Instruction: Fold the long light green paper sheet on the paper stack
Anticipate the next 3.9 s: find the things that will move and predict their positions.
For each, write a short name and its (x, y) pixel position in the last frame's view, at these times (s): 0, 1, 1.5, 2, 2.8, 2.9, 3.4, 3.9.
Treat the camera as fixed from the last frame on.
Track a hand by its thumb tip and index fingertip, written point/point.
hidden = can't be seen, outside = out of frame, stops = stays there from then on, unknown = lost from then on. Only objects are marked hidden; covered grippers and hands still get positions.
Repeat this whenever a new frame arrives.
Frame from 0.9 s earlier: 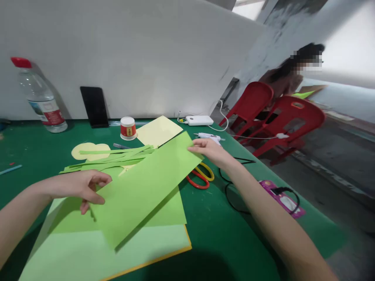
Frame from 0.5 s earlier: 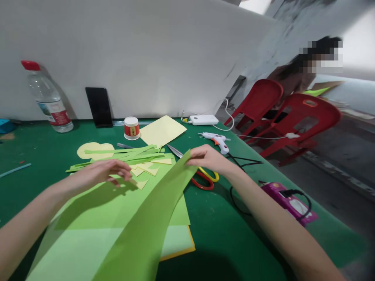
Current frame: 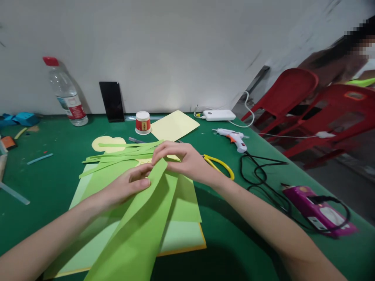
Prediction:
long light green paper sheet: (144, 220) (120, 210) (121, 217) (114, 229) (115, 234) (114, 234) (111, 233) (125, 205)
left hand: (155, 179)/(162, 166) (150, 183)/(154, 168) unknown
right hand: (159, 165)/(154, 168) (155, 185)/(162, 189) (163, 187)/(178, 213) (160, 201)/(173, 221) (163, 195)/(174, 223) (162, 196)/(173, 224) (161, 193)/(178, 229) (174, 160)/(190, 184)

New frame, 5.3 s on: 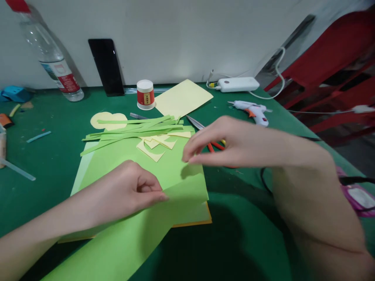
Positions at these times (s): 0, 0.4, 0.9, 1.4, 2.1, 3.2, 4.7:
long light green paper sheet: (136, 233) (140, 232) (131, 224) (125, 219) (137, 202) (152, 198) (196, 160)
left hand: (168, 197)/(147, 213) (169, 194)/(139, 205) (161, 192)/(143, 207) (160, 187)/(163, 190) (158, 178)/(145, 190) (167, 179)/(158, 191) (112, 133)/(139, 124)
right hand: (192, 164)/(190, 166) (173, 195)/(170, 199) (206, 160)/(210, 166) (167, 180)/(172, 188) (203, 154)/(221, 161) (175, 174)/(194, 182) (186, 146)/(184, 154)

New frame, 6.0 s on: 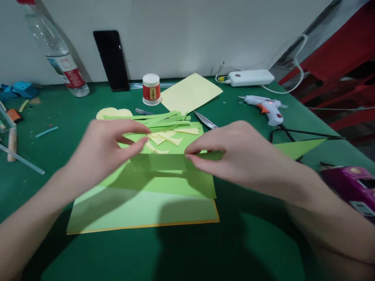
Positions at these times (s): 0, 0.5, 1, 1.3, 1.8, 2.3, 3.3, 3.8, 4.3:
long light green paper sheet: (214, 160) (202, 172) (226, 161) (174, 154) (174, 160) (171, 155) (165, 161) (165, 160) (170, 167)
left hand: (146, 141)/(149, 139) (169, 168)/(171, 170) (134, 137)/(133, 141) (156, 151)/(152, 152) (166, 165)/(161, 175) (139, 154)/(138, 158) (148, 155)/(141, 162) (158, 162)/(152, 168) (166, 172)/(152, 177)
right hand: (196, 153)/(193, 165) (183, 163)/(181, 175) (209, 143)/(208, 160) (193, 141)/(189, 147) (181, 154)/(179, 161) (200, 138)/(203, 144) (203, 137)/(205, 146) (181, 143)/(175, 144) (182, 164)/(180, 171)

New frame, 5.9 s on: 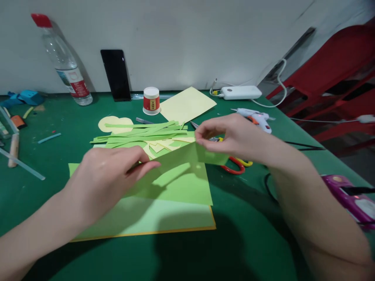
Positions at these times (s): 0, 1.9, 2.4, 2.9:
long light green paper sheet: (167, 162) (180, 143) (174, 140) (160, 133)
right hand: (200, 144)/(201, 149) (202, 146)/(190, 142) (191, 152)/(179, 145) (177, 145)/(173, 115)

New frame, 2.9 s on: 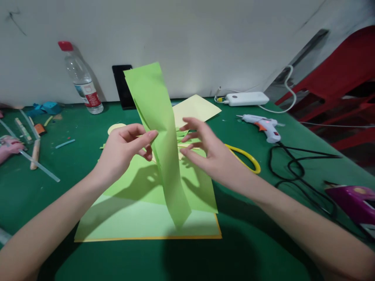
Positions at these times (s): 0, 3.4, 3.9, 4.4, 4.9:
long light green paper sheet: (164, 140) (187, 162) (185, 169) (166, 143) (181, 139)
right hand: (180, 152)/(177, 124) (183, 151)/(175, 139) (180, 147)/(171, 133) (173, 151)/(176, 149) (182, 164)/(186, 164)

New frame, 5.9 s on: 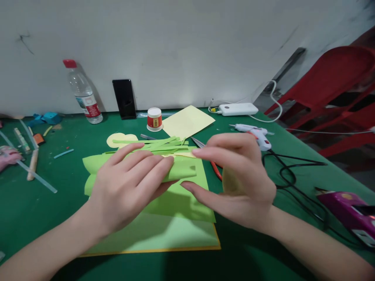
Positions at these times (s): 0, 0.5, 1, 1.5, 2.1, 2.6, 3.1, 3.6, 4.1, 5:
long light green paper sheet: (146, 170) (148, 171) (160, 168) (160, 195) (172, 178) (209, 176) (219, 159) (201, 180) (196, 178) (196, 178)
left hand: (171, 179)/(171, 166) (172, 186)/(179, 183) (156, 162)/(154, 167) (171, 176)/(168, 187) (167, 169)/(167, 176) (163, 162)/(162, 162) (151, 149)/(144, 158) (180, 181)/(181, 182) (171, 174)/(172, 176) (177, 178)/(178, 179)
right hand: (187, 176)/(187, 170) (186, 181)/(184, 189) (230, 128)/(233, 133) (178, 175)/(176, 177) (200, 166)/(198, 166) (194, 166)/(192, 175) unknown

